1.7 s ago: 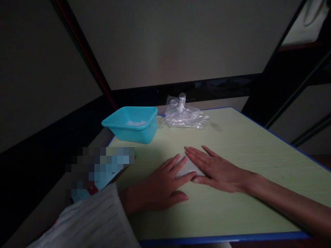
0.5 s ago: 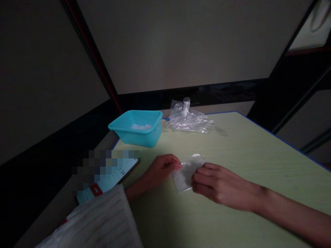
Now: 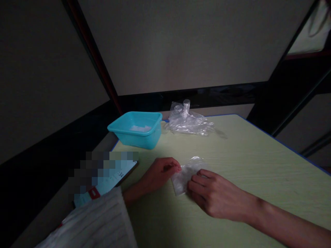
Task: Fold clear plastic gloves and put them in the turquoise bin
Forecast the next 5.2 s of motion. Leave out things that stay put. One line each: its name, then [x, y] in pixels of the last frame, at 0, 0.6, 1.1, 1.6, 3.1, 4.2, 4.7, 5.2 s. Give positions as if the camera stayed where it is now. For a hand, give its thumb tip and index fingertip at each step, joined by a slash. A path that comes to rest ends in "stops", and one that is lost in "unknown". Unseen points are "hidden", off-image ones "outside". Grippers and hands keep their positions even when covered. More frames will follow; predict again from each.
folded clear plastic glove: [187, 176] [190, 169] [189, 177] [193, 178] [198, 188] [199, 179] stops
left hand: [179, 169]/[180, 173] [177, 173]/[182, 176] [181, 182]/[181, 185] [183, 187]/[182, 188] [189, 204]/[196, 199] [190, 180]/[186, 154] [193, 179]/[186, 150] [192, 177]/[184, 148]
right hand: [189, 195]/[195, 199] [193, 180]/[190, 182] [197, 186]/[190, 182] [206, 170]/[212, 176] [214, 206]/[210, 214] [218, 183]/[217, 181] [212, 189]/[202, 176] [190, 209]/[198, 175]

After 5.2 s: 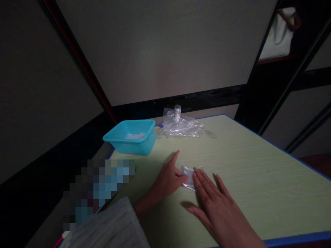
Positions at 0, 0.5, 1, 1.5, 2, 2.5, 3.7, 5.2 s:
left hand: [186, 178]/[178, 151] [181, 177]/[177, 157] [199, 201]/[204, 177] unknown
right hand: [185, 208]/[191, 176] [187, 207]/[193, 174] [192, 208]/[191, 175] [194, 205]/[193, 176] [191, 207]/[195, 176] [191, 209]/[194, 175] [198, 201]/[191, 179] [205, 189]/[199, 187]

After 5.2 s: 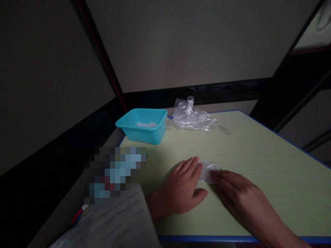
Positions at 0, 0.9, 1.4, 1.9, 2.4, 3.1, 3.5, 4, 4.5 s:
folded clear plastic glove: [207, 172] [206, 170] [202, 168] [199, 160] [192, 135] [195, 128] [201, 118] [202, 118] [191, 124]
turquoise plastic bin: [144, 125] [144, 125] [144, 125] [144, 125] [144, 125] [147, 125] [158, 130] [161, 139] [176, 137]
left hand: [208, 193]/[203, 167] [199, 165]/[193, 167] [198, 166]/[192, 154] [194, 166]/[193, 145] [163, 137]/[165, 129] [155, 137]/[162, 134] [175, 144]/[178, 141] [135, 127]/[132, 126] [146, 128]/[143, 135]
right hand: [220, 182]/[211, 180] [213, 157]/[211, 156] [209, 172]/[202, 163] [206, 162]/[198, 154] [198, 136]/[192, 129] [199, 128]/[196, 124] [203, 118]/[203, 114] [204, 120]/[204, 114] unknown

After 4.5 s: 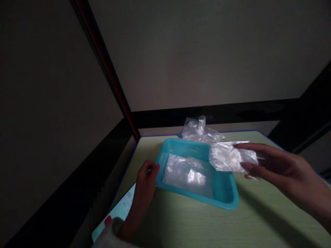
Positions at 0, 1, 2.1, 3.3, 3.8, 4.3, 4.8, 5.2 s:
folded clear plastic glove: [216, 162] [191, 169] [202, 165] [209, 163] [211, 167] [207, 167] [208, 164] [206, 162]
turquoise plastic bin: [195, 173] [209, 175] [211, 178] stops
left hand: [160, 164]/[156, 171] [168, 171]/[166, 178] stops

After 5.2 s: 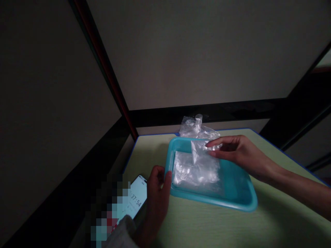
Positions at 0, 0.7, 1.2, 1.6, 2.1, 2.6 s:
folded clear plastic glove: [205, 160] [187, 172] stops
right hand: [207, 154]/[206, 149] [186, 165]/[186, 168] [185, 164]/[184, 170] [189, 170]/[176, 166] [190, 179]/[177, 170] [188, 182]/[175, 167]

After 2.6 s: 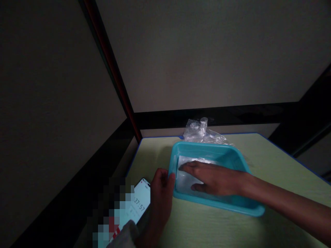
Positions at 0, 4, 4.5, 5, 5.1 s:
folded clear plastic glove: [191, 176] [162, 153] stops
turquoise plastic bin: [214, 178] [162, 157] stops
left hand: [174, 172]/[170, 180] [139, 165]/[127, 161] [125, 168]/[113, 166] [191, 189]/[193, 178] [184, 182]/[186, 168]

